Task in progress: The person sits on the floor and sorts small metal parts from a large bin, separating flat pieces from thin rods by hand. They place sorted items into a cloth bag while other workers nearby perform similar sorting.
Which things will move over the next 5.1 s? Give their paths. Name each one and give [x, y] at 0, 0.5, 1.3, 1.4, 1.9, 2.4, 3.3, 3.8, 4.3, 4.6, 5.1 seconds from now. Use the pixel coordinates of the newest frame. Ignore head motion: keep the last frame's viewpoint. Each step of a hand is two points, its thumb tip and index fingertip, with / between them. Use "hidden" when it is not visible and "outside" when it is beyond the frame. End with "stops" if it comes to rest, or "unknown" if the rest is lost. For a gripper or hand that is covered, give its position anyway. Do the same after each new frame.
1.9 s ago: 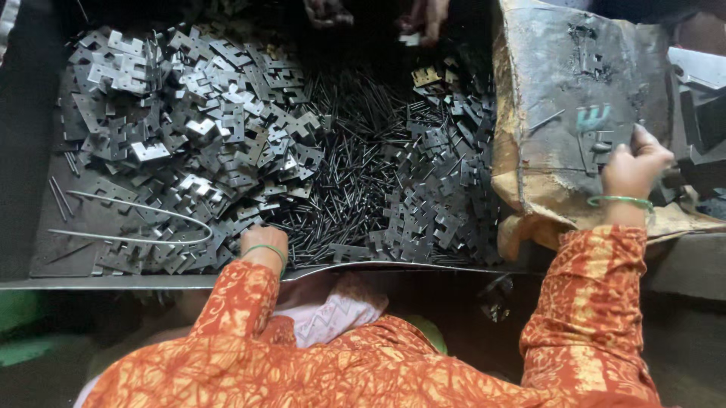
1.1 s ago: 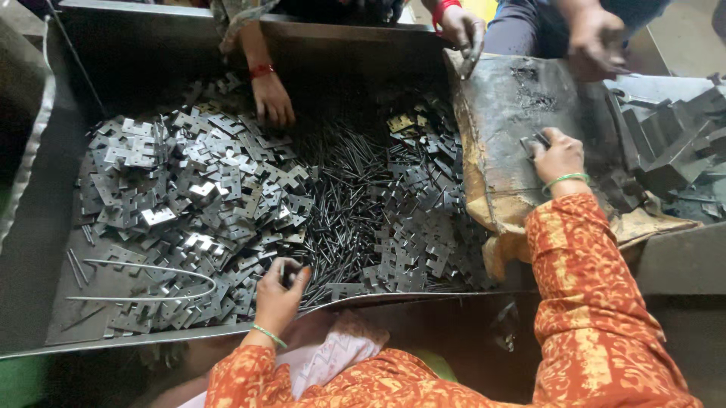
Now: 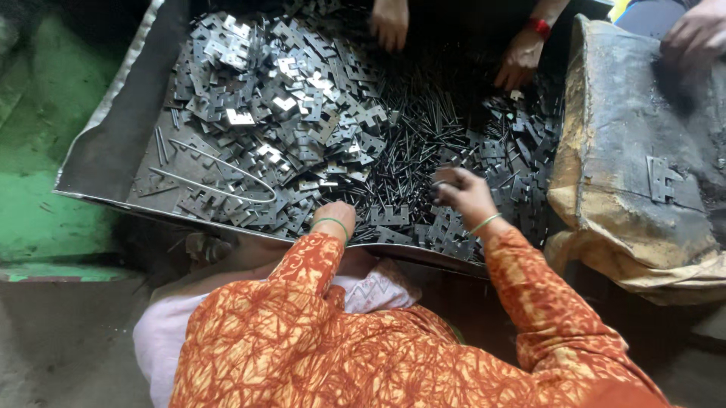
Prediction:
notched steel hinge leaf: [445, 182] [459, 201] [401, 216] [397, 217] [400, 203] [682, 160] [652, 165] [652, 165] hidden hidden hidden
notched steel hinge leaf: [346, 206] [345, 210] [398, 206] [391, 211] hidden hidden hidden hidden hidden hidden hidden
notched steel hinge leaf: hidden hidden hidden hidden hidden hidden [342, 147] [372, 173] [397, 194] hidden hidden
notched steel hinge leaf: hidden hidden hidden hidden hidden hidden [461, 206] [467, 196] [408, 187] [435, 185] [627, 136]
left hand: [345, 219]/[346, 218] [361, 220]/[356, 213] [384, 179]/[405, 193] [383, 178]/[404, 194] [370, 183]/[405, 187] [400, 217]/[409, 213] [354, 166]/[351, 135] [391, 216]/[394, 202] [383, 175]/[401, 179] [389, 181]/[374, 178] [343, 171]/[343, 169]
right hand: [438, 185]/[435, 171] [466, 207]/[461, 191] [398, 246]/[387, 213] [396, 251]/[389, 218] [404, 228]/[393, 198] [655, 181]/[675, 151] [450, 222]/[453, 207] [490, 198]/[493, 191] [410, 204]/[416, 165] [446, 197]/[439, 175] [619, 168]/[644, 122]

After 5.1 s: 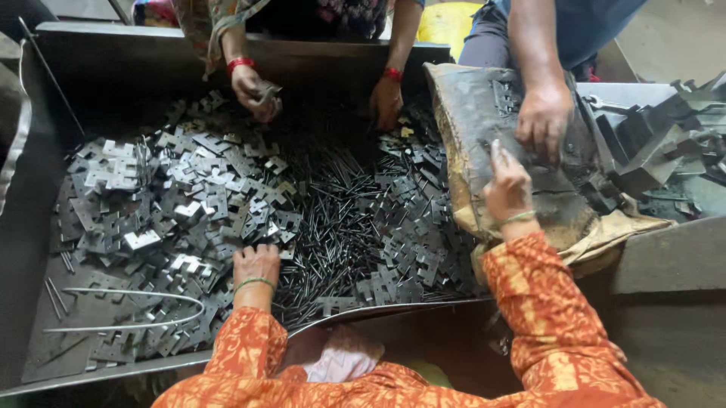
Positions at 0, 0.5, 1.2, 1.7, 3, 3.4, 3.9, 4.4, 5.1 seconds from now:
notched steel hinge leaf: [490, 153] [522, 170] stops
notched steel hinge leaf: hidden hidden hidden [370, 243] [354, 240] [359, 259] [410, 226] [521, 170] [534, 176]
left hand: [269, 255]/[270, 253] [257, 258]/[259, 255] [302, 299]/[308, 276] [304, 295]/[309, 287] [315, 246]/[320, 239] [319, 251]/[306, 247] [245, 275]/[242, 246] [231, 286]/[226, 266] [304, 308]/[295, 287]
right hand: [497, 178]/[497, 139] [418, 193]/[412, 177] [389, 223]/[375, 205] [383, 244]/[375, 241] [371, 250]/[367, 226] [382, 258]/[371, 244] [422, 235]/[415, 216] [530, 180]/[527, 153] [383, 273]/[382, 259]

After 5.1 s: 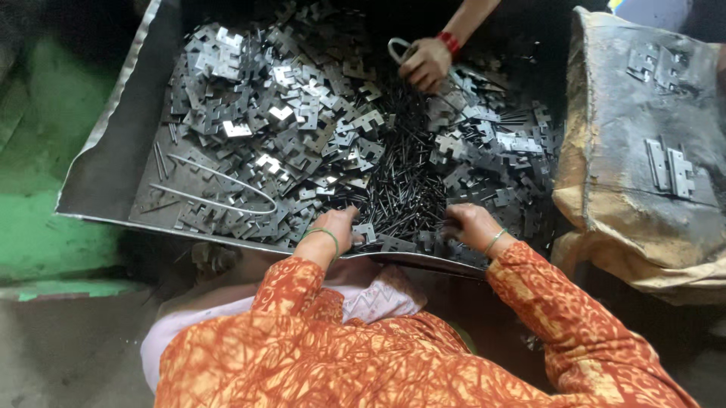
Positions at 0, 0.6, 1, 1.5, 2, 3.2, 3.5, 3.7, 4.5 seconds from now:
notched steel hinge leaf: hidden [447, 182] [423, 174] [416, 171] [440, 143] [352, 215] [393, 181] [422, 209] [666, 165]
notched steel hinge leaf: hidden hidden hidden hidden [341, 172] [350, 206] hidden hidden hidden
left hand: [357, 240]/[353, 219] [346, 226]/[351, 222] [333, 218]/[342, 211] [338, 219]/[346, 208] [339, 194]/[327, 170] [332, 195]/[354, 190] [361, 204]/[356, 185] [357, 245]/[350, 223] [322, 199]/[318, 189]
right hand: [442, 232]/[446, 218] [442, 190]/[448, 155] [427, 178]/[413, 160] [414, 175]/[411, 156] [433, 144]/[431, 134] [369, 225]/[364, 203] [411, 196]/[409, 173] [435, 221]/[432, 203] [508, 201]/[510, 181]

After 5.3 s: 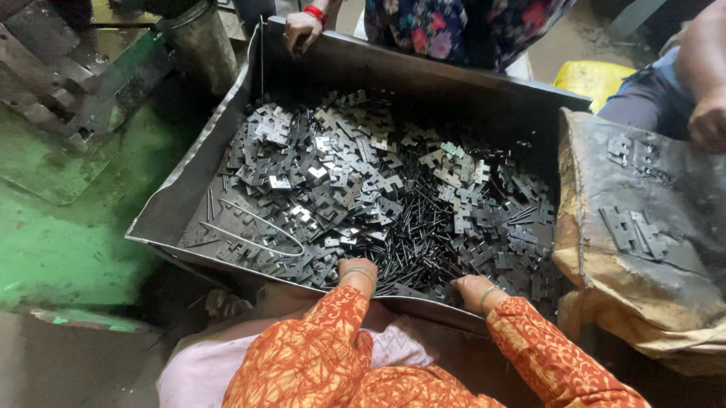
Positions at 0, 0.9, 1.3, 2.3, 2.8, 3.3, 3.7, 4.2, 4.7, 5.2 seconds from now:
notched steel hinge leaf: hidden [434, 248] [440, 272] [435, 266] [405, 275] [374, 284] [346, 291] [622, 211] [628, 247] hidden
left hand: [369, 282]/[368, 276] [364, 275]/[359, 271] [352, 256]/[352, 255] [354, 259]/[367, 244] unknown
right hand: [459, 304]/[447, 287] [424, 250]/[423, 236] [444, 279]/[432, 263] [429, 260]/[431, 251] unknown

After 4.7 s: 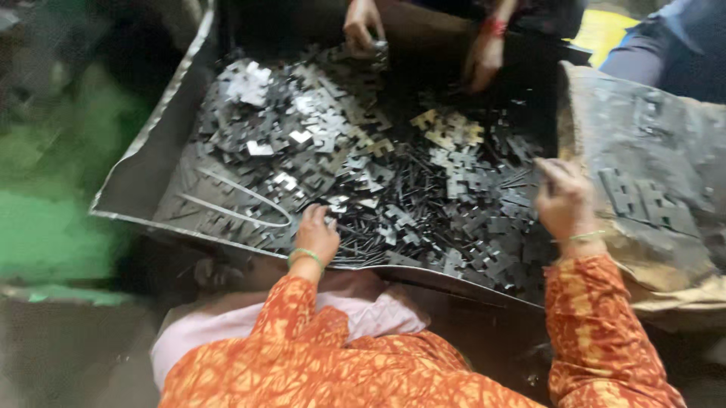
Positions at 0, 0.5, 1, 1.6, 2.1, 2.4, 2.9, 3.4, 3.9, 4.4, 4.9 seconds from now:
notched steel hinge leaf: hidden hidden hidden hidden hidden hidden [340, 193] [331, 194] [368, 205] [364, 205] [358, 203]
left hand: [336, 220]/[327, 205] [349, 218]/[338, 210] [358, 218]/[346, 211] [363, 218]/[352, 214] [364, 214]/[354, 209] [379, 217]/[377, 195] [348, 190]/[341, 173] [346, 199]/[347, 185] [373, 213]/[368, 207] [371, 207]/[362, 204] [366, 199]/[357, 196]
right hand: [535, 181]/[530, 165] [403, 210]/[397, 198] [427, 169]/[426, 152] [393, 166]/[403, 149] [411, 157]/[415, 150] [408, 201]/[399, 194] [460, 174]/[459, 158] [437, 176]/[426, 153] [428, 169]/[433, 158] [429, 172]/[425, 173] [438, 177]/[448, 171]

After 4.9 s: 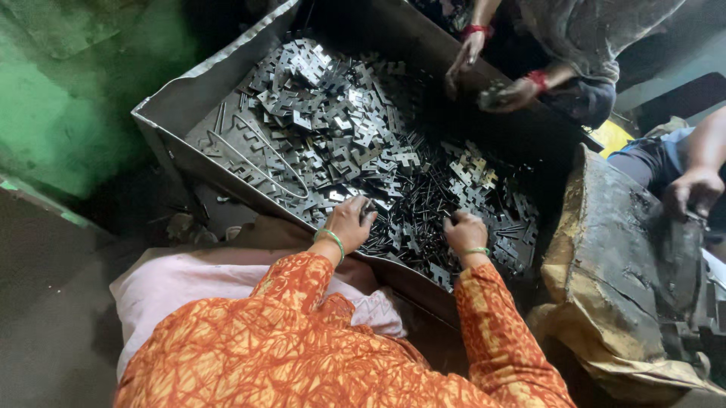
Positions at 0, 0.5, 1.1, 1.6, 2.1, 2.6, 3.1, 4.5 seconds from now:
notched steel hinge leaf: [366, 210] [364, 218] [394, 227] hidden hidden hidden hidden hidden
notched steel hinge leaf: [454, 216] [410, 240] [400, 226] [627, 266] [611, 277] hidden hidden hidden
notched steel hinge leaf: hidden hidden hidden hidden [406, 242] [433, 262] [481, 253] [450, 244]
left hand: [376, 208]/[367, 203] [382, 207]/[386, 205] [414, 227]/[411, 222] [318, 212]/[314, 201] [314, 216]/[311, 207] [351, 218]/[352, 210] [352, 224]/[348, 210] [395, 248]/[402, 223]
right hand: [442, 212]/[451, 210] [417, 240]/[412, 237] [412, 248]/[415, 227] [625, 275]/[635, 257] [409, 264]/[401, 247] [445, 260]/[445, 252] [484, 248]/[489, 236] [453, 259]/[454, 236]

